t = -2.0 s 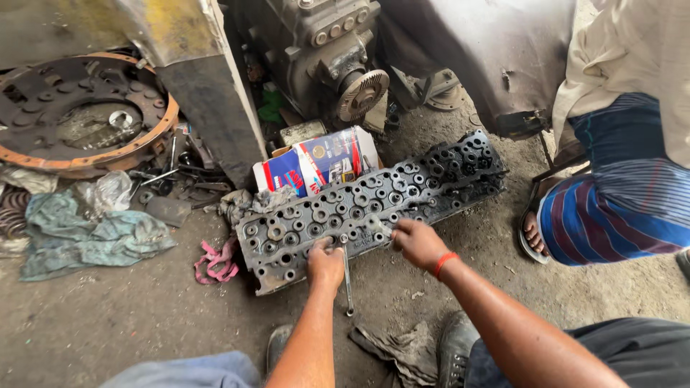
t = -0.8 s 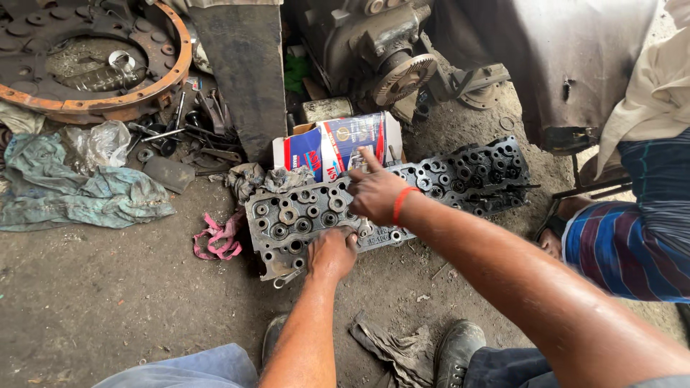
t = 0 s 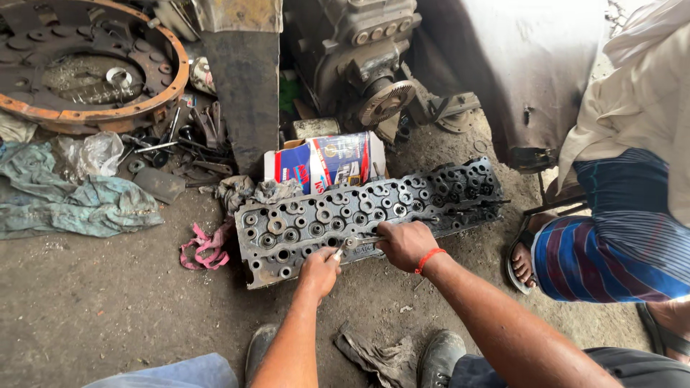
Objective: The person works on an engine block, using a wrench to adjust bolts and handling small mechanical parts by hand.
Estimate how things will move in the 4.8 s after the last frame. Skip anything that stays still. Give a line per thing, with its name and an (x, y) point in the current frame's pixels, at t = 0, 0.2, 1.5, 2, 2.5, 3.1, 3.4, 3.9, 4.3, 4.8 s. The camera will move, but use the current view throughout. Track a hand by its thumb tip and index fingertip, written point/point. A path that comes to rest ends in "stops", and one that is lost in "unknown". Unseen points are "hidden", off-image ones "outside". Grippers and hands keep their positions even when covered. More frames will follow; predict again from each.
steel ring-ended wrench: (327, 266) (330, 267) (323, 273) (351, 275) stops
shiny open-ended wrench: (375, 239) (375, 245) (369, 237) (365, 225) (365, 222) (339, 244) (379, 258) (381, 257) (382, 256) (329, 247)
left hand: (337, 257)/(339, 253) (336, 258)/(337, 256) (321, 278)/(318, 295) (356, 283)/(365, 297) (353, 281)/(357, 297) (346, 114)/(340, 130) (367, 155)/(353, 173) (373, 140)/(357, 152) (382, 152)/(363, 164) (370, 146)/(355, 156)
right hand: (378, 244)/(385, 238) (377, 245)/(381, 237) (370, 239)/(377, 238) (363, 226)/(370, 220) (371, 221)/(372, 214) (298, 263)/(305, 257) (389, 275)/(388, 288) (324, 228)/(330, 222) (395, 276)/(380, 277) (306, 277)/(317, 262)

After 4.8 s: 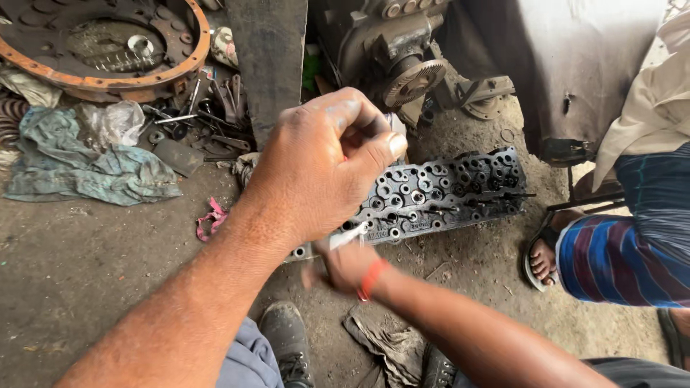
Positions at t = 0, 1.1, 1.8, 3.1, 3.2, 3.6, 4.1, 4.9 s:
shiny open-ended wrench: (341, 239) (383, 211) (385, 209) (384, 212) (387, 218) (399, 242) (382, 235) (401, 247)
left hand: (397, 136)/(380, 147) (413, 151)/(390, 148) (404, 147)/(382, 149) (385, 170)/(365, 170) (380, 169)/(363, 166) (381, 161)/(364, 157) (346, 176)/(333, 170) (364, 259)/(363, 261)
right hand: (316, 268)/(328, 253) (385, 188)/(386, 191) (390, 181)/(395, 193) (387, 196)/(385, 196) (348, 227)/(339, 215) (413, 262)/(410, 265) (383, 243)/(382, 245) (404, 259)/(391, 256)

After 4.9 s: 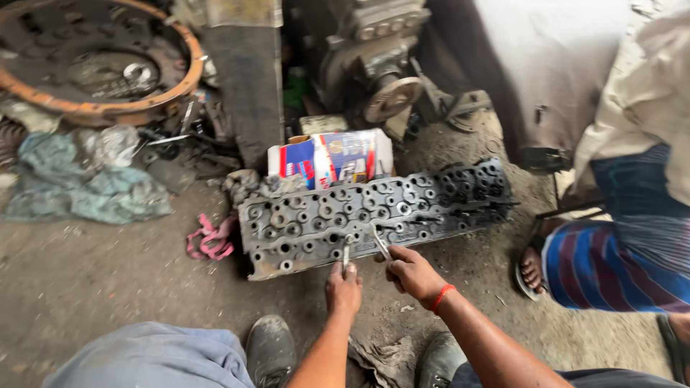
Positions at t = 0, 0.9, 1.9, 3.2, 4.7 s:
steel ring-ended wrench: (346, 265) (351, 275) (352, 281) (346, 261) (341, 260)
shiny open-ended wrench: (386, 252) (361, 266) (360, 265) (409, 240) (407, 252)
left hand: (353, 266)/(353, 268) (349, 237)/(355, 234) (349, 239)/(352, 231) (347, 245)/(346, 260) (352, 263)/(339, 260)
right hand: (389, 264)/(377, 262) (364, 263)/(358, 269) (361, 265)/(354, 269) (421, 257)/(422, 263) (380, 242)/(383, 243)

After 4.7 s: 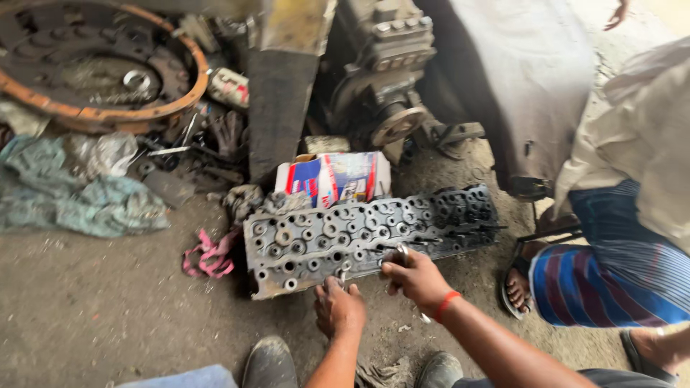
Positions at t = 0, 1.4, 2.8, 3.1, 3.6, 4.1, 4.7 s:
steel ring-ended wrench: (342, 282) (451, 284) stops
shiny open-ended wrench: (410, 276) (468, 270) (468, 275) (463, 279) (466, 282) (461, 277) (461, 278)
threaded metal stud: (345, 267) (426, 242) (427, 249) (412, 251) (428, 254) (439, 251) (442, 253)
small steel nut: hidden (439, 241) hidden hidden (439, 256) stops
left hand: (352, 286)/(339, 283) (429, 227)/(404, 246) (432, 243)/(411, 246) (435, 255)/(411, 249) (449, 251)/(417, 256) (446, 246)/(418, 266) (449, 247)/(421, 264)
right hand: (385, 265)/(386, 266) (455, 241)/(449, 247) (448, 245)/(445, 251) (440, 241)/(438, 258) (445, 259)/(443, 262) (441, 258)/(436, 254) (444, 262)/(438, 257)

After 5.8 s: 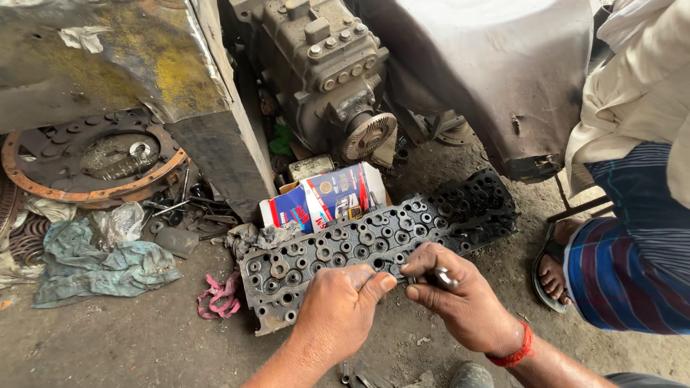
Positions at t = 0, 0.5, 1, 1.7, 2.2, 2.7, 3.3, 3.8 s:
steel ring-ended wrench: (345, 369) (345, 369) (345, 369) (345, 369) (345, 369) (345, 369) (345, 369) (349, 310)
shiny open-ended wrench: (447, 283) (436, 300) (432, 313) (468, 312) (468, 291) (444, 264) (402, 268) (423, 300)
threaded metal stud: (395, 281) (391, 280) (390, 281) (323, 244) outside hidden hidden hidden
small steel nut: (412, 280) (410, 278) (407, 278) (433, 282) (433, 274) hidden hidden hidden
left hand: (394, 277)/(368, 299) (387, 276)/(363, 298) (390, 276)/(362, 300) (348, 239)/(342, 247) outside (217, 246)/(207, 232) (330, 265)/(332, 268) (354, 317)/(350, 316)
right hand: (410, 289)/(410, 282) (419, 283)/(414, 269) (419, 281)/(407, 275) (431, 288)/(428, 278) (434, 276)/(433, 272) (425, 273)/(425, 260) (385, 268)/(389, 254) (396, 262)/(402, 265)

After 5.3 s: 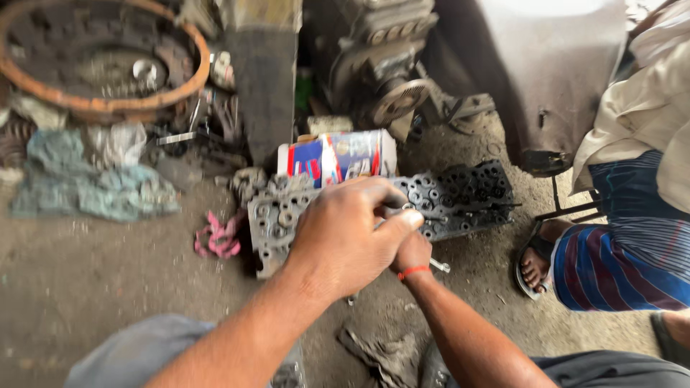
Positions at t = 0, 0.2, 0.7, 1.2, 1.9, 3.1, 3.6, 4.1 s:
left hand: (419, 211)/(402, 211) (418, 223)/(396, 222) (430, 229)/(406, 217) (420, 240)/(394, 220) (420, 244)/(393, 227) (423, 243)/(396, 222) (410, 212)/(394, 214) (369, 157)/(386, 195)
right hand: (387, 237)/(393, 236) (391, 228)/(396, 227) (377, 233)/(366, 220) (381, 233)/(372, 220) (381, 234)/(372, 222) (377, 230)/(370, 221) (391, 209)/(382, 203) (415, 258)/(418, 258)

